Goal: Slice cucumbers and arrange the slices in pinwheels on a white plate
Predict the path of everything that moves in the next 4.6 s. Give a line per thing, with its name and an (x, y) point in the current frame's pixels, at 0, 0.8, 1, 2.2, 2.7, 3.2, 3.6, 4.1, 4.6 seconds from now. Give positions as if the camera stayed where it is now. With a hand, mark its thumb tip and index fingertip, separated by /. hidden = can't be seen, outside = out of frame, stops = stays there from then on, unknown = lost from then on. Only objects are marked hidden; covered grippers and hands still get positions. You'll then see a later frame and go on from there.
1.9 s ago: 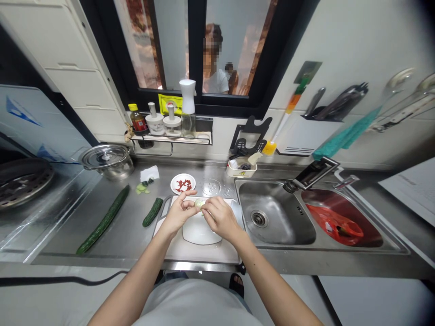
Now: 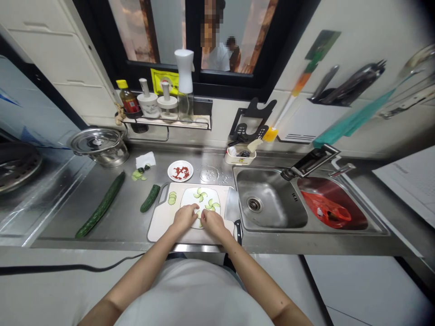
thin cucumber slice: (171, 201) (171, 201) (171, 201) (171, 201) (171, 201) (171, 201) (172, 200) (173, 199) (191, 198)
left hand: (195, 214)/(199, 208) (196, 216)/(199, 213) (196, 216)/(198, 213) (197, 216)/(198, 213) (198, 215)/(198, 213) (172, 204)/(171, 202) (172, 202)/(169, 200) (175, 200)/(172, 199) (189, 198)/(186, 195)
right hand: (204, 217)/(202, 218) (204, 222)/(201, 222) (203, 223)/(201, 222) (202, 222)/(200, 220) (202, 221)/(201, 221) (220, 205)/(216, 203) (219, 209)/(216, 208) (218, 211)/(214, 210) (204, 197)/(201, 192)

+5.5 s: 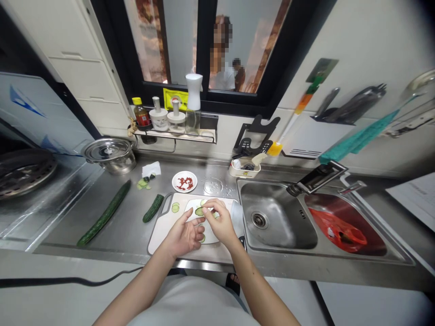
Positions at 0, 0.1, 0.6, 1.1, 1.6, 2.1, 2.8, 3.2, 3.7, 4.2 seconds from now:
thin cucumber slice: (200, 212) (200, 211) (196, 211) (196, 212) (196, 212) (196, 212) (199, 224) (199, 230) stops
left hand: (194, 209)/(204, 219) (195, 208)/(203, 220) (197, 215)/(194, 212) (199, 217)/(195, 211) (200, 218)/(194, 211) (200, 218)/(194, 210) (200, 227)/(198, 222) (199, 234)/(199, 230) (197, 233)/(199, 233) (201, 236)/(200, 238)
right hand: (205, 208)/(202, 209) (204, 209)/(202, 210) (203, 215)/(201, 216) (201, 219)/(198, 219) (202, 218)/(200, 222) (201, 218)/(200, 221) (204, 224)/(203, 225) (204, 229)/(203, 230) (204, 229)/(205, 232) (204, 230)/(204, 228)

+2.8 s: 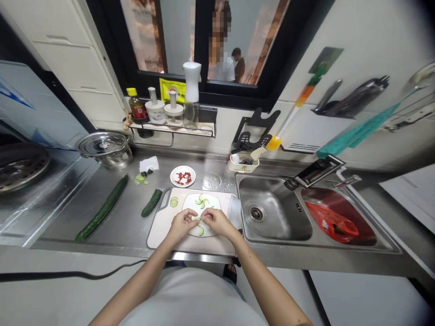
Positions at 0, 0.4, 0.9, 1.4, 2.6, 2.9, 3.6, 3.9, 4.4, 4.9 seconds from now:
left hand: (199, 221)/(197, 216) (198, 227)/(198, 224) (196, 227)/(198, 227) (200, 230)/(199, 232) (200, 232)/(200, 230) (200, 235)/(201, 229) (198, 236)/(199, 231) (198, 235)/(200, 231) (201, 233)/(201, 229) (202, 232)/(200, 231)

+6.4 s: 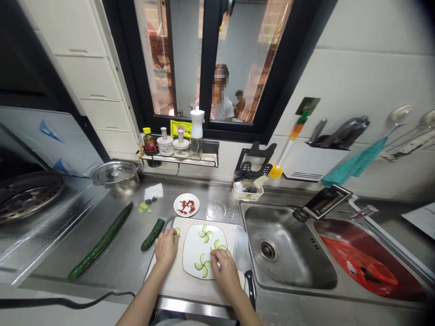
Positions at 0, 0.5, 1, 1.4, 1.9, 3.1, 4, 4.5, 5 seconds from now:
thin cucumber slice: (177, 233) (184, 235) (198, 249) (194, 244) (193, 243) (190, 246) (190, 239) stops
left hand: (174, 236)/(175, 234) (184, 235)/(180, 238) (197, 252)/(195, 256) (192, 242)/(187, 243) (193, 241)/(188, 242) (191, 251)/(189, 242) (185, 239)/(189, 235) (188, 239)/(190, 237) (189, 241)/(191, 236)
right hand: (214, 255)/(209, 257) (208, 251)/(206, 255) (200, 240)/(198, 253) (199, 246)/(198, 241) (196, 249)/(194, 243) (194, 253)/(192, 257) (195, 243)/(194, 244) (195, 244)/(193, 246) (195, 249)/(193, 247)

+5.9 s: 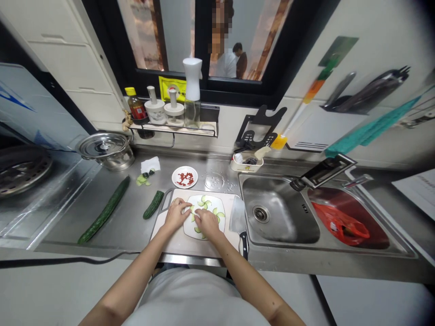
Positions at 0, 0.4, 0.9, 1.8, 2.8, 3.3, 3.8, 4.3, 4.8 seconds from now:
thin cucumber slice: (176, 201) (176, 201) (176, 201) (176, 202) (181, 204) (192, 206) stops
left hand: (190, 209)/(192, 205) (181, 201)/(182, 197) (187, 210)/(186, 206) (176, 204)/(174, 199) (181, 202)/(178, 198) (192, 212)/(192, 203) (188, 205)/(191, 206) (193, 208)/(193, 199) (196, 210)/(194, 197)
right hand: (196, 215)/(196, 213) (197, 216)/(195, 216) (194, 212)/(193, 209) (198, 220)/(196, 219) (197, 215)/(195, 211) (198, 210)/(194, 203) (200, 210)/(196, 209) stops

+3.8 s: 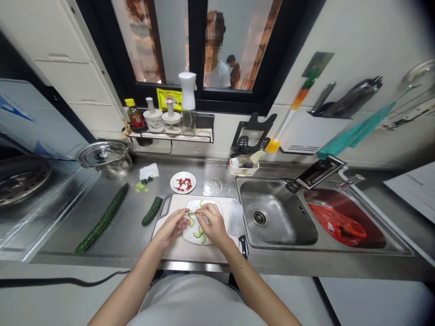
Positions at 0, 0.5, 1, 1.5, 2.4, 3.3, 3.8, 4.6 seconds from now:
left hand: (186, 209)/(189, 211) (191, 212)/(191, 203) (194, 213)/(192, 201) (195, 213)/(191, 200) (190, 210)/(189, 206) (184, 218)/(185, 216) (185, 221)/(190, 219) (185, 222)/(191, 220)

